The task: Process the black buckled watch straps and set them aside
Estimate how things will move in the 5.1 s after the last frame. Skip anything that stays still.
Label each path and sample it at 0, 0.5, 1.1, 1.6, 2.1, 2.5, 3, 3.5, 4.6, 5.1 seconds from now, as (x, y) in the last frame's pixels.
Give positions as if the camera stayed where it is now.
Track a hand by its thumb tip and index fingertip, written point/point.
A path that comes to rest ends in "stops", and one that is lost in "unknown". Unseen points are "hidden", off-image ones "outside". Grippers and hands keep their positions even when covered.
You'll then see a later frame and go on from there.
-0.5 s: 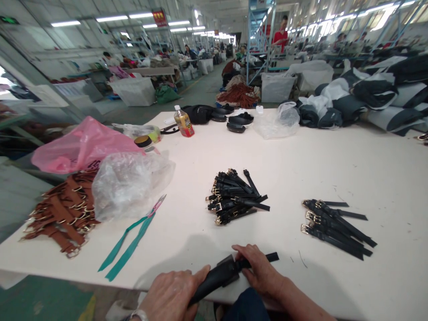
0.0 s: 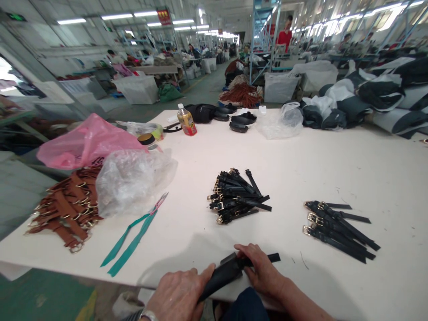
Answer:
black handheld trimmer: (219, 278) (220, 280) (220, 281) (209, 284) (216, 281) (202, 277) (215, 276) (219, 263) (213, 292) (217, 286)
black buckled watch strap: (255, 260) (254, 261) (256, 261) (253, 262) (255, 261) (253, 260) (255, 261) (244, 263) (237, 263) (239, 259)
right hand: (250, 271)/(238, 249) (249, 266)/(244, 264) (248, 267)/(244, 264) (247, 267)/(243, 265) (247, 267)/(242, 263) (247, 264)/(242, 259) (248, 263)/(244, 258) (242, 269)/(245, 268) (242, 269)/(233, 263) (245, 265)/(235, 262)

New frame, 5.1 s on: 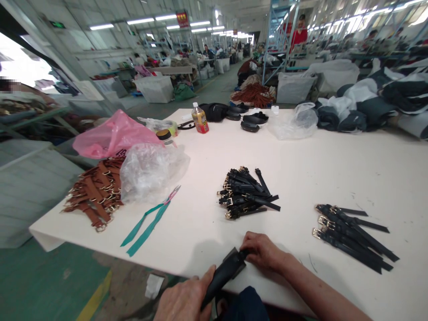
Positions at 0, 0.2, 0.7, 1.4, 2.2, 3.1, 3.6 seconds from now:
black handheld trimmer: (223, 274) (218, 278) (224, 275) (196, 265) (209, 269) (222, 271) (218, 269)
black buckled watch strap: (245, 253) (241, 256) (243, 254) (236, 270) (254, 250) stops
left hand: (200, 303)/(212, 269) (196, 305)/(209, 271) (198, 305)/(211, 271) (178, 287)/(184, 261) (185, 294)/(198, 264) (199, 293)/(213, 263) (203, 291)/(214, 260)
right hand: (250, 259)/(241, 255) (250, 258)/(240, 253) (251, 258)/(237, 247) (249, 236)/(240, 235) (254, 254)/(246, 251) (255, 254)/(246, 235) (255, 255)/(246, 240)

